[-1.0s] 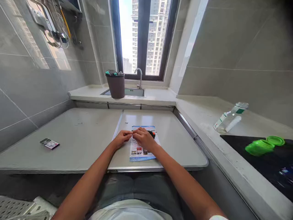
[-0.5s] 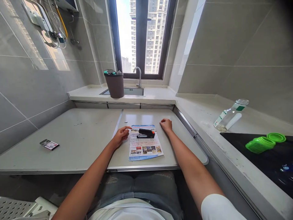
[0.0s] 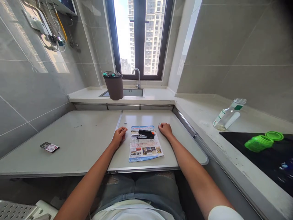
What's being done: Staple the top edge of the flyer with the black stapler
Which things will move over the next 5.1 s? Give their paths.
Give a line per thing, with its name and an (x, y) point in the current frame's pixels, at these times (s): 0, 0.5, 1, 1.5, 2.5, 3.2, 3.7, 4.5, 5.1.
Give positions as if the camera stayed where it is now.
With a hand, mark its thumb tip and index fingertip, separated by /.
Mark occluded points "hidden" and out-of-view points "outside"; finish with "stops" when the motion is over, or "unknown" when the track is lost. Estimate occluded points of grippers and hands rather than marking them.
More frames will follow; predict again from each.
black stapler: (146, 134) (146, 134) (143, 131) (142, 129) stops
left hand: (128, 129)/(127, 131) (128, 132)/(127, 133) (125, 127)/(128, 125) (124, 129)/(126, 128) (130, 127)/(130, 128) (131, 126)/(132, 130) (131, 126)/(132, 128) (133, 134)/(136, 136) (132, 129)/(135, 131)
right hand: (160, 126)/(161, 129) (155, 125)/(158, 130) (146, 136)/(145, 132) (145, 136)/(144, 134) stops

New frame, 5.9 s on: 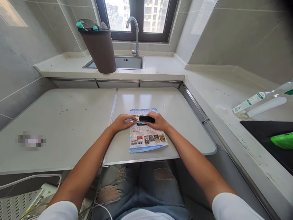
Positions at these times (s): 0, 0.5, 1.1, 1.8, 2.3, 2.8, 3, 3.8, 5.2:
black stapler: (146, 120) (146, 119) (146, 120) (144, 124) (148, 114) (166, 108) (163, 109) (156, 121) (171, 122)
colorful printed flyer: (146, 131) (146, 131) (146, 131) (146, 131) (146, 131) (143, 129) (141, 129) (154, 131) (169, 131)
left hand: (136, 123)/(137, 121) (136, 123)/(138, 120) (137, 123)/(138, 120) (138, 129)/(138, 119) (135, 116)/(136, 112) (131, 117)/(132, 111) (128, 114)/(128, 110) (130, 113)/(130, 111) (125, 108)/(118, 115)
right hand: (145, 123)/(147, 120) (145, 122)/(147, 120) (145, 122)/(147, 120) (142, 128)/(144, 124) (147, 117)/(147, 111) (165, 109)/(165, 104) (163, 110)/(163, 106) (154, 123)/(153, 117) (175, 110)/(178, 115)

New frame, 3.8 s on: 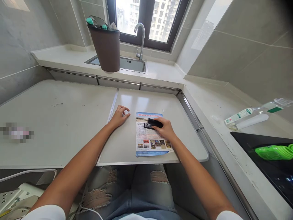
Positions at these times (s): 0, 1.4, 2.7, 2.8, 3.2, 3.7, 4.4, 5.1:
black stapler: (154, 124) (168, 126) (163, 126) (160, 125) (138, 122) (127, 121) (148, 122) (148, 123)
colorful printed flyer: (152, 134) (165, 135) (161, 135) (157, 134) (135, 133) (124, 132) (144, 132) (144, 132)
left hand: (130, 114)/(130, 112) (126, 108)/(117, 115) (126, 108)/(117, 114) (126, 108)/(117, 115) (121, 105)/(113, 113) (116, 103)/(112, 112) (132, 116)/(123, 120) (128, 111)/(127, 113)
right hand: (153, 126)/(153, 120) (173, 116)/(175, 121) (160, 118)/(158, 112) (157, 117)/(155, 112) (135, 114)/(134, 109) (126, 113)/(124, 107) (148, 115)/(145, 110) (148, 118)/(146, 119)

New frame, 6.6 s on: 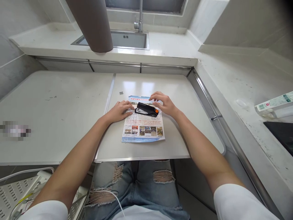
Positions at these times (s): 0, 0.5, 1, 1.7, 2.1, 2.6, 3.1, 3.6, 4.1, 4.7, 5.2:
black stapler: (147, 109) (150, 98) (152, 98) (146, 107) (147, 107) (146, 107) (146, 107) (146, 107) (145, 108) (146, 101) (143, 105)
colorful printed flyer: (143, 120) (145, 123) (146, 126) stops
left hand: (132, 112)/(134, 111) (134, 114)/(135, 108) (134, 114)/(136, 109) (137, 113)/(138, 109) (136, 113)/(137, 109) (136, 113)/(137, 109) (136, 113)/(137, 110) (136, 113)/(136, 109) (135, 112)/(135, 109) (131, 101)/(132, 100) (129, 100)/(132, 101)
right hand: (151, 104)/(149, 102) (152, 101)/(150, 95) (153, 101)/(151, 94) (146, 110)/(145, 104) (156, 99)/(156, 105) (158, 102)/(166, 107) (157, 103)/(166, 107) (158, 104)/(168, 105) (145, 113)/(146, 108) (149, 106)/(143, 103) (146, 110)/(140, 109)

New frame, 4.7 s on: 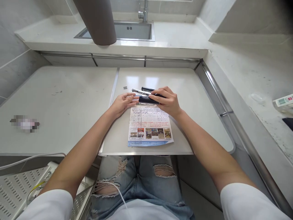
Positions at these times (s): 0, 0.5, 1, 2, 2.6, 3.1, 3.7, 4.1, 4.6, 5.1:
black stapler: (151, 95) (148, 99) (150, 96) (155, 100) (155, 103) (159, 102) stops
small strip of staples: hidden hidden hidden hidden hidden hidden (166, 85) (175, 89) stops
left hand: (135, 96)/(136, 95) (133, 95)/(136, 96) (133, 96)/(135, 96) (133, 97)/(136, 96) (138, 104)/(141, 102) (141, 111)/(142, 101) (134, 96)/(134, 97) (125, 95)/(126, 91) (128, 97)/(129, 91) (125, 96)/(128, 96)
right hand: (154, 100)/(147, 97) (150, 105)/(144, 104) (152, 103)/(146, 100) (154, 104)/(154, 99) (150, 104)/(148, 97) (142, 110)/(136, 109) (167, 87)/(167, 87) (176, 89)/(176, 89) (175, 88)/(175, 88) (162, 93)/(160, 95)

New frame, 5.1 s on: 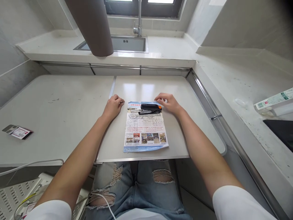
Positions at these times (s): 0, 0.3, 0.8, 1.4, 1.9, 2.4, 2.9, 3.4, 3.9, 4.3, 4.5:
black stapler: (151, 109) (149, 109) (149, 108) (148, 108) (149, 109) (149, 109) (150, 109) (153, 108) (146, 111) (167, 97) (166, 99)
small strip of staples: (124, 98) (126, 101) (129, 106) hidden hidden hidden hidden hidden hidden hidden hidden
left hand: (122, 103)/(124, 103) (125, 102)/(127, 102) (131, 105)/(132, 101) (135, 110)/(136, 107) (137, 111)/(137, 109) (137, 112)/(137, 111) (136, 113)/(135, 111) (132, 112)/(133, 110) (136, 113)/(135, 109) (131, 114)/(137, 107) (131, 115)/(137, 108)
right hand: (156, 99)/(155, 101) (148, 114)/(149, 109) (148, 113)/(151, 110) (148, 113)/(152, 110) (148, 112)/(152, 110) (148, 113)/(151, 110) (148, 113)/(152, 110) (147, 112)/(153, 109) (142, 114)/(145, 110) (166, 97)/(168, 94) (166, 100)/(166, 97)

